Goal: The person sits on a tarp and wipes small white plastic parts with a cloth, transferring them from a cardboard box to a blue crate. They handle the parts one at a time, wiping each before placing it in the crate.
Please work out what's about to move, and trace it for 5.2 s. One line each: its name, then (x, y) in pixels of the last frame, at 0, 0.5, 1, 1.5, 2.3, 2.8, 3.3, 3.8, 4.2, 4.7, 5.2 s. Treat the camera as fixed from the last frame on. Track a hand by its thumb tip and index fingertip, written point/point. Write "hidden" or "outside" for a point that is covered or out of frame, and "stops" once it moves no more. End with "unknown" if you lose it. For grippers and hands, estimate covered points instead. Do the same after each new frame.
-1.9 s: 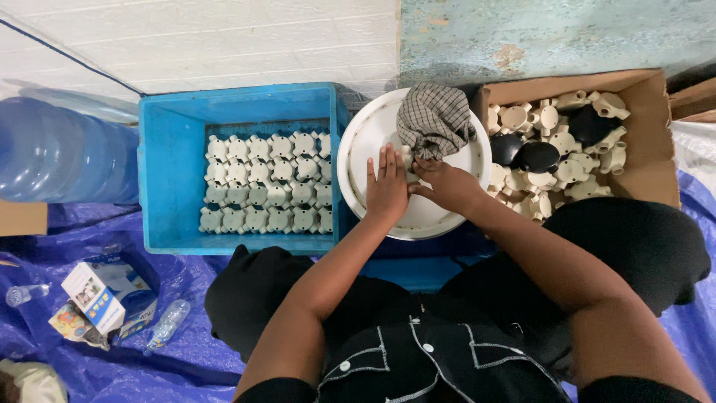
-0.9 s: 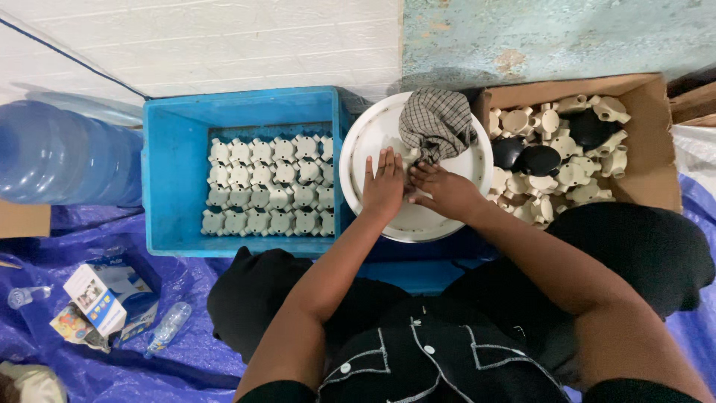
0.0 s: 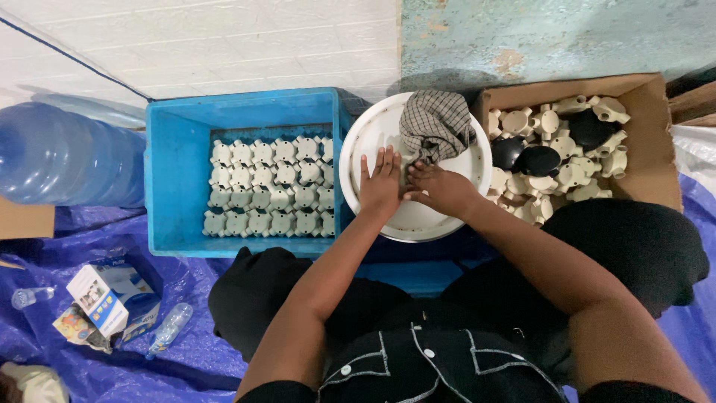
right hand: (405, 196)/(407, 178) (403, 175)/(405, 158) (411, 183)/(411, 161) (408, 197)/(409, 175) (406, 196)/(407, 177) (404, 192)/(406, 172) (401, 183)/(401, 161) (409, 196)/(408, 178) (401, 188)/(403, 162) (399, 194)/(401, 174) (414, 174)/(417, 142)

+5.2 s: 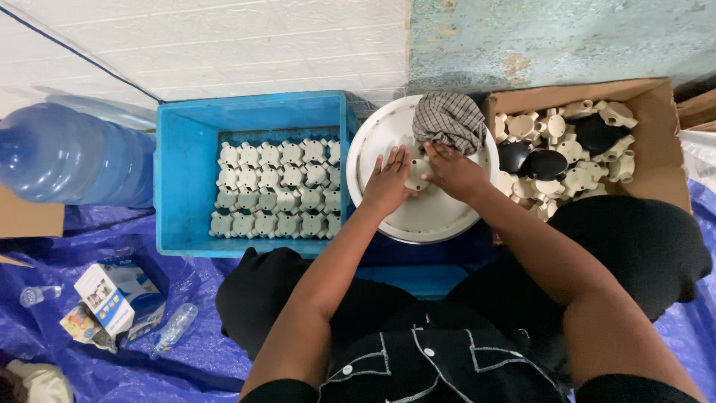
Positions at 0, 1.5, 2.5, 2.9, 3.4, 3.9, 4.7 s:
right hand: (421, 175)/(425, 143) (416, 194)/(418, 158) (421, 200)/(410, 170) (440, 174)/(437, 169) (431, 158)/(433, 150) (409, 201)/(410, 166) (406, 190)/(407, 162)

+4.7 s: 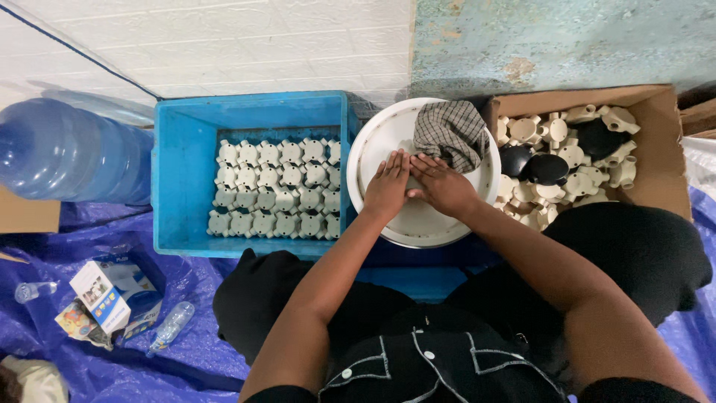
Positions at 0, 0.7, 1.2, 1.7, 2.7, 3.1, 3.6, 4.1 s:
right hand: (407, 193)/(408, 165) (405, 191)/(409, 167) (415, 200)/(416, 179) (415, 201)/(415, 176) (419, 193)/(421, 172) (420, 199)/(422, 178) (410, 206)/(416, 180) (410, 206)/(417, 186)

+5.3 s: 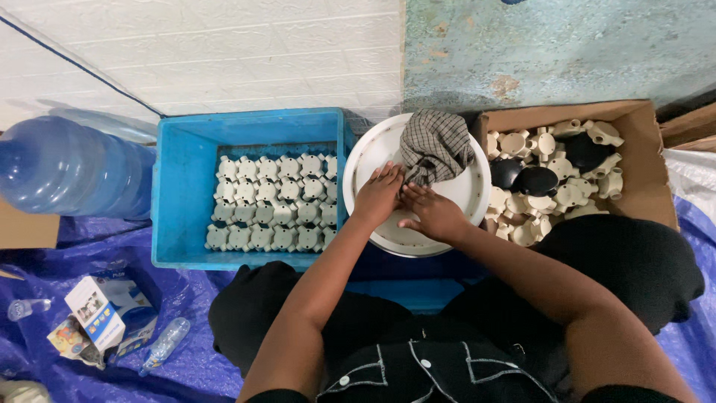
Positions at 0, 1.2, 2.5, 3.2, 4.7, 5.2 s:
right hand: (397, 223)/(402, 195) (407, 209)/(413, 184) (405, 216)/(411, 194) (407, 204)/(414, 180) (406, 210)/(414, 187) (407, 201)/(414, 176)

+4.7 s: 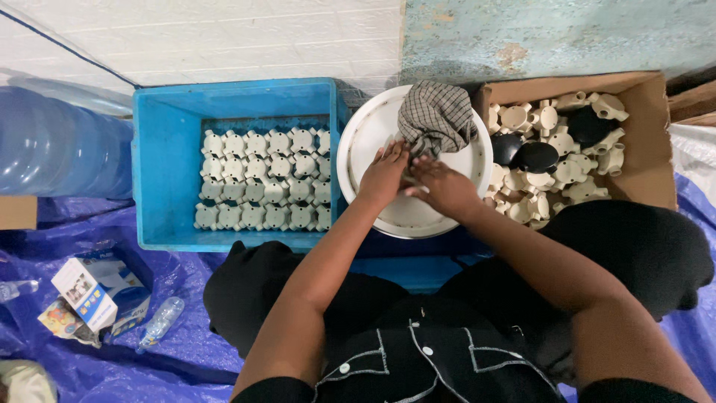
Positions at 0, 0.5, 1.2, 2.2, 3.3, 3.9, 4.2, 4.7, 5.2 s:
small white plastic part: (405, 168) (410, 166) (409, 170) (415, 165) (414, 169) (415, 172) (414, 172) (419, 162) (419, 164)
right hand: (405, 192)/(414, 168) (406, 183)/(413, 156) (411, 191)/(415, 166) (435, 159)/(429, 155) (410, 195)/(420, 154) (414, 187)/(414, 152) (412, 197)/(410, 161) (445, 169)/(436, 164) (439, 152)/(437, 147)

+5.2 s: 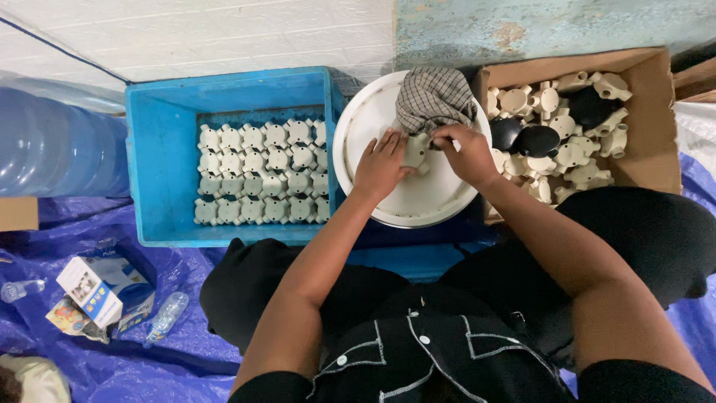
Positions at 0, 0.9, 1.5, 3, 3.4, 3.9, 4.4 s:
right hand: (435, 139)/(434, 134) (407, 188)/(409, 166) (412, 170)/(420, 139) (405, 178)/(410, 145) (410, 173)/(413, 144) (408, 183)/(411, 155) (412, 170)/(414, 141)

